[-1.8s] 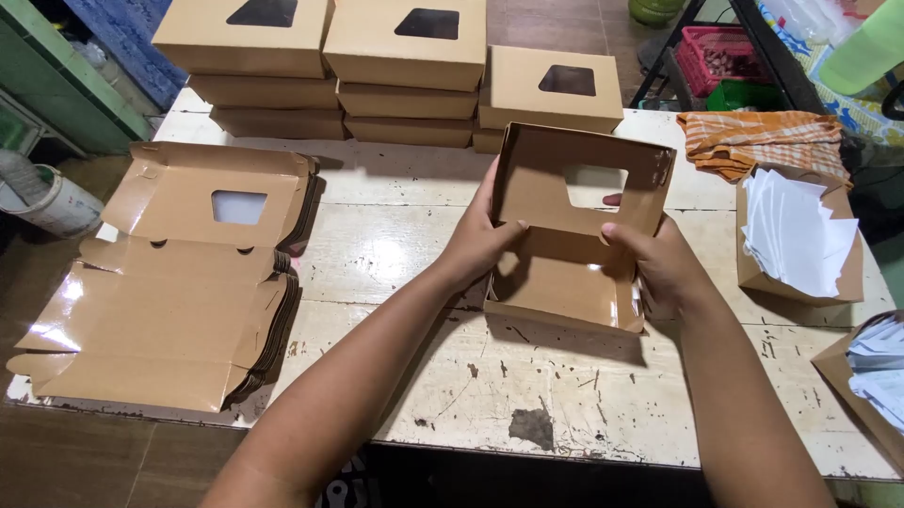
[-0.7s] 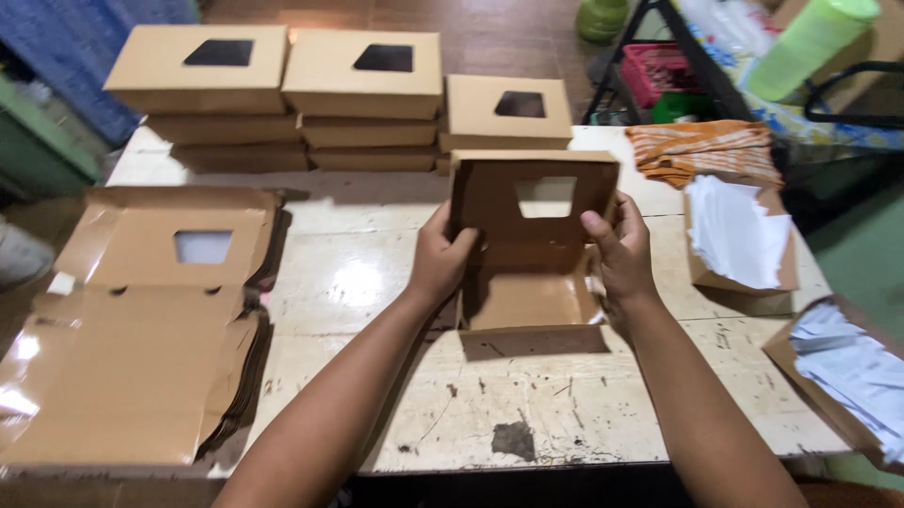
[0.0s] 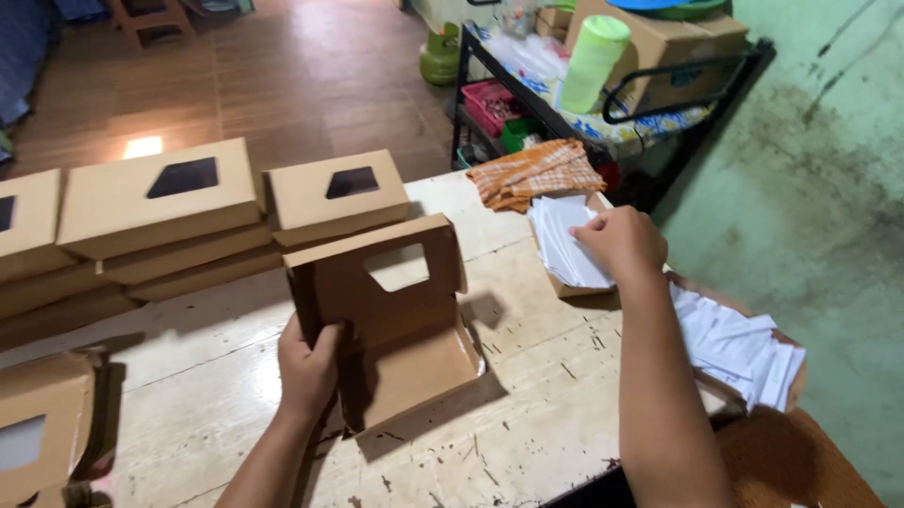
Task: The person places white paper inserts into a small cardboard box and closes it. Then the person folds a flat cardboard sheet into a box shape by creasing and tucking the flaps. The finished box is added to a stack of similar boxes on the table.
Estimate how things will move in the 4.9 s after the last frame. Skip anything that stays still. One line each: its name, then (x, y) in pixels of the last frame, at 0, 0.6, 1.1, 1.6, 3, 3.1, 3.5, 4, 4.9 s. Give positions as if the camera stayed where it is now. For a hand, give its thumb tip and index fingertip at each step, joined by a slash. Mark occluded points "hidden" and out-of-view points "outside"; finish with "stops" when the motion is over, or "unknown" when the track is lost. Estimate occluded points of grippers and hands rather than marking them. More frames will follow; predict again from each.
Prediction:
small cardboard box with window: (388, 325) (382, 321) (390, 322) (393, 317) (398, 311) (399, 312) (395, 308) (377, 309) (358, 303)
white paper liner sheet: (568, 237) (569, 236) (581, 180) (429, 339) (403, 378) (402, 380) (393, 382) (406, 361) (406, 361)
left hand: (337, 328)/(338, 324) (332, 326)/(336, 325) (338, 328)/(339, 325) (336, 320)/(339, 314) (338, 324)/(342, 319) (338, 326)/(343, 319) (337, 321)/(339, 303) (341, 318)/(341, 311) (318, 312)/(314, 304)
right hand: (579, 233)/(585, 237) (593, 247)/(589, 257) (634, 175)/(633, 180) (430, 345)/(426, 337) (409, 444)/(416, 395) (406, 439)/(412, 394) (411, 405)/(393, 370) (713, 325)/(689, 304) (770, 334)/(726, 318)

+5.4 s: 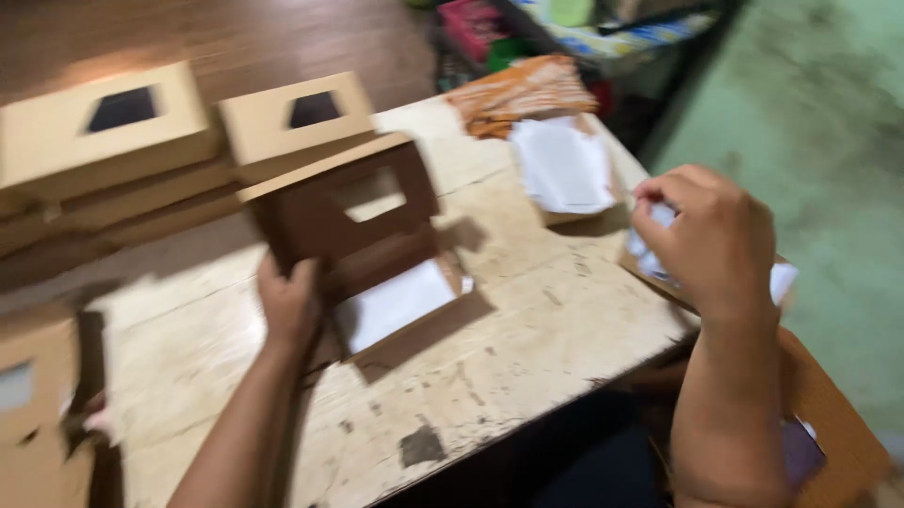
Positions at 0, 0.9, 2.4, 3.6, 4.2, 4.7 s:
small cardboard box with window: (364, 247) (356, 227) (397, 232) (417, 227) (417, 225) (413, 236)
small white paper strip: (658, 214) (361, 296) hidden hidden hidden hidden
left hand: (311, 260)/(306, 247) (297, 242)/(296, 223) (354, 290)/(343, 205) (356, 277)/(341, 207) (355, 276)/(352, 218) (362, 278)/(337, 198)
right hand: (650, 201)/(642, 197) (417, 239)/(445, 224) (427, 277)/(387, 221) (398, 279)/(377, 216) (392, 274)/(376, 221) (429, 197)/(455, 173)

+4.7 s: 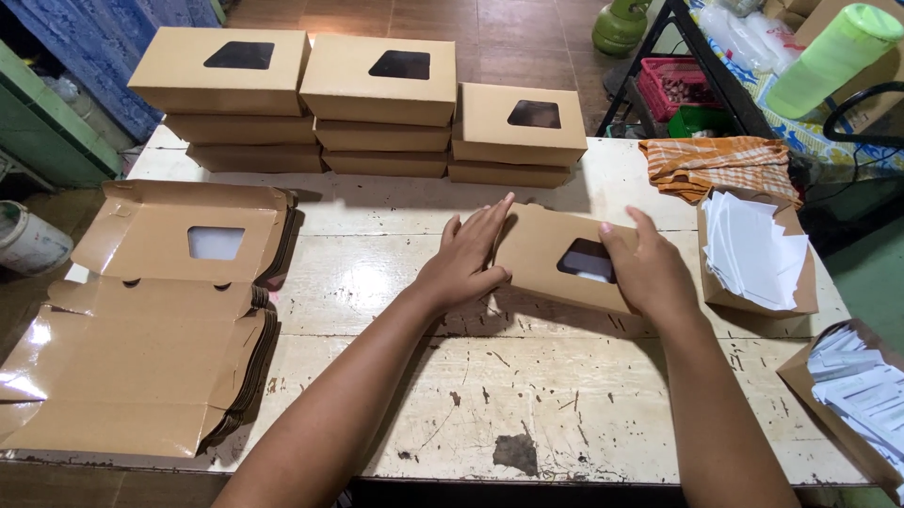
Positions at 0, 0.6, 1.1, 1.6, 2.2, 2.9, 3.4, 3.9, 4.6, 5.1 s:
small cardboard box with window: (568, 258) (535, 264) (526, 276) (568, 244) (547, 93) (531, 97) stops
flat cardboard box blank with window: (147, 310) (147, 310) (147, 310) (147, 310) (147, 310) (147, 310) (147, 310) (147, 310) (163, 327) (168, 320)
left hand: (508, 278)/(513, 198) (485, 257)/(493, 217) (477, 244)/(487, 233) (471, 214)/(488, 215) (482, 236)/(497, 241) (481, 233)/(496, 235) (485, 234)/(493, 234) (514, 293)/(516, 265) (224, 237)/(223, 173) (212, 213)/(207, 206)
right hand: (601, 229)/(627, 215) (587, 228)/(591, 225) (516, 331)/(529, 238) (562, 311)/(566, 189) (540, 140)/(526, 40) (541, 143)/(535, 60) (508, 250)/(513, 253) (522, 259)/(515, 254) stops

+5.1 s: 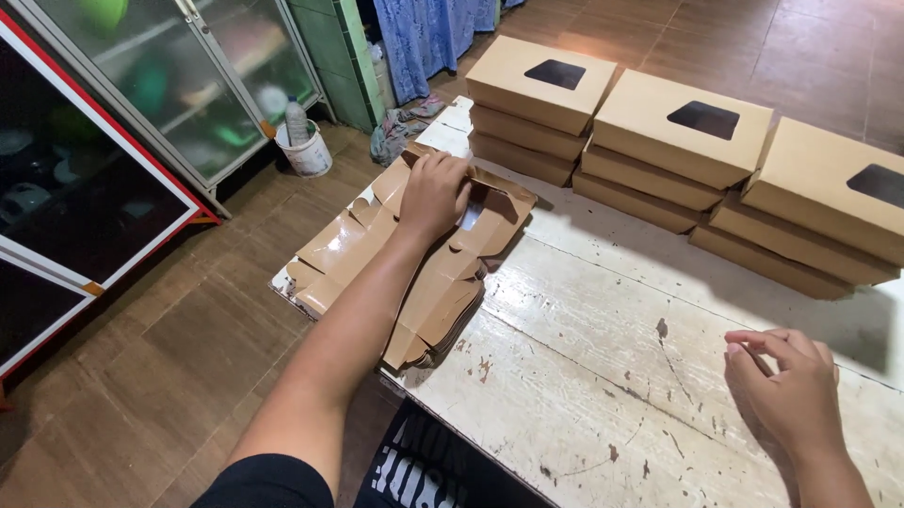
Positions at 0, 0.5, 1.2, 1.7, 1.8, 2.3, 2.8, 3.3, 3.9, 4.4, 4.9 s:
flat cardboard box blank with window: (412, 251) (416, 250) (427, 227) (681, 355) (698, 372) (685, 380) (683, 373) (676, 365) (678, 365) (675, 375) (678, 376)
left hand: (470, 184)/(470, 177) (440, 174)/(460, 162) (451, 61)/(446, 68) (582, 240)/(627, 171) (593, 270)/(624, 207) (689, 438)/(771, 363) (736, 418)/(750, 355) (729, 400)/(745, 349) (731, 395)/(771, 330) (722, 392)/(784, 322) (718, 369)/(772, 288)
right hand: (736, 351)/(726, 341) (736, 351)/(727, 339) (746, 353)/(732, 341) (863, 344)/(837, 332) (838, 338)/(828, 331) (808, 353)/(809, 334) (853, 342)/(842, 348) (818, 368)/(810, 390) (826, 380)/(807, 334) (812, 384)/(804, 330) (781, 352)/(787, 330)

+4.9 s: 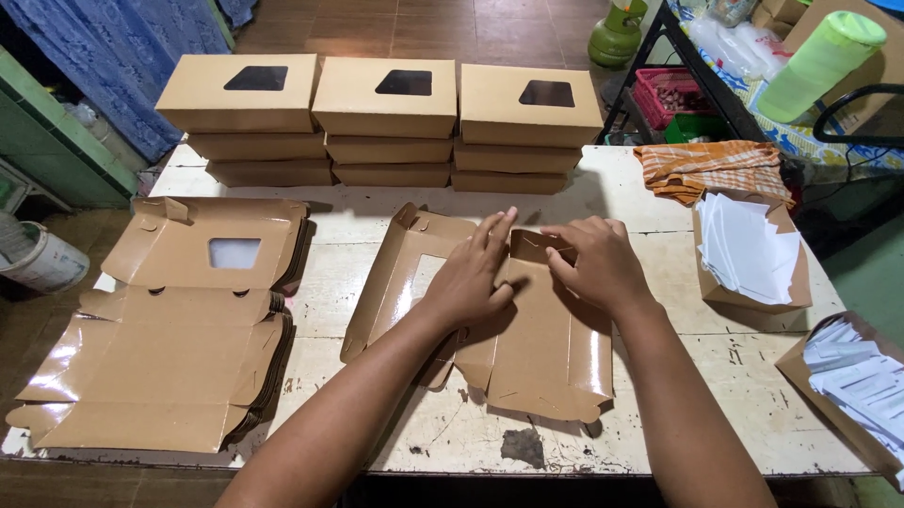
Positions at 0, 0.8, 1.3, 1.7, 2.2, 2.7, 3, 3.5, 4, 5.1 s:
flat cardboard box blank with window: (484, 310) (485, 315) (483, 316) (491, 323) (506, 335) (506, 336) (507, 336) (508, 336) (507, 338) (495, 356)
left hand: (511, 288)/(513, 207) (489, 272)/(478, 247) (489, 272)/(479, 245) (498, 281)/(495, 250) (511, 296)/(482, 224) (518, 291)/(488, 236) (519, 291)/(490, 236) (518, 290)/(490, 236) (511, 296)/(485, 245) (515, 329)/(508, 214)
right hand: (547, 252)/(544, 233) (527, 277)/(540, 287) (520, 286)/(542, 290) (544, 266)/(535, 253) (569, 275)/(558, 250) (533, 287)/(534, 279) (529, 287)/(534, 289) (524, 290)/(528, 285) (556, 263)/(540, 248) (528, 280)/(519, 273)

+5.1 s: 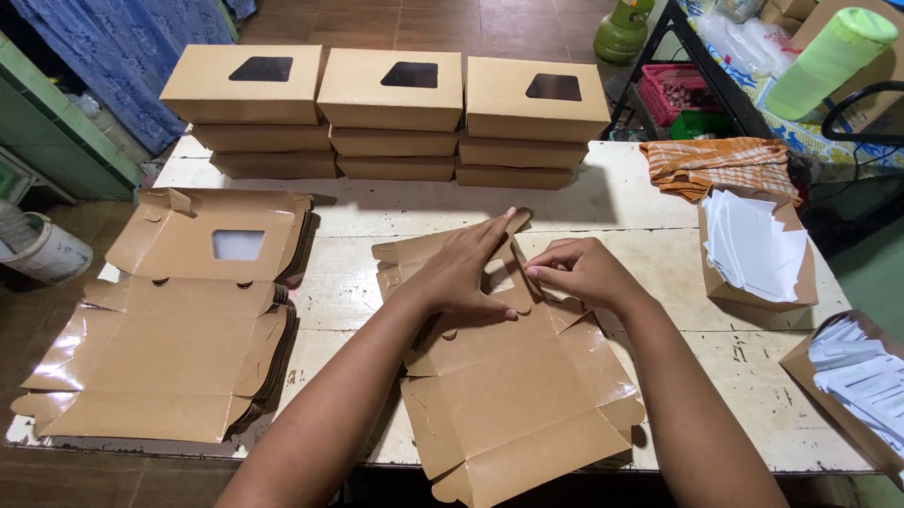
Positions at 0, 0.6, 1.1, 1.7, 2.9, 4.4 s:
flat cardboard box blank with window: (497, 350) (497, 350) (497, 351) (500, 352) (516, 357) (512, 365)
left hand: (518, 323)/(512, 208) (519, 324)/(515, 212) (519, 324)/(522, 213) (521, 331)/(518, 211) (503, 290)/(523, 247) (507, 297)/(523, 276)
right hand: (532, 275)/(522, 268) (528, 287)/(515, 280) (527, 288)/(518, 280) (523, 269)/(516, 244) (553, 249)/(551, 208) (564, 253)/(552, 223)

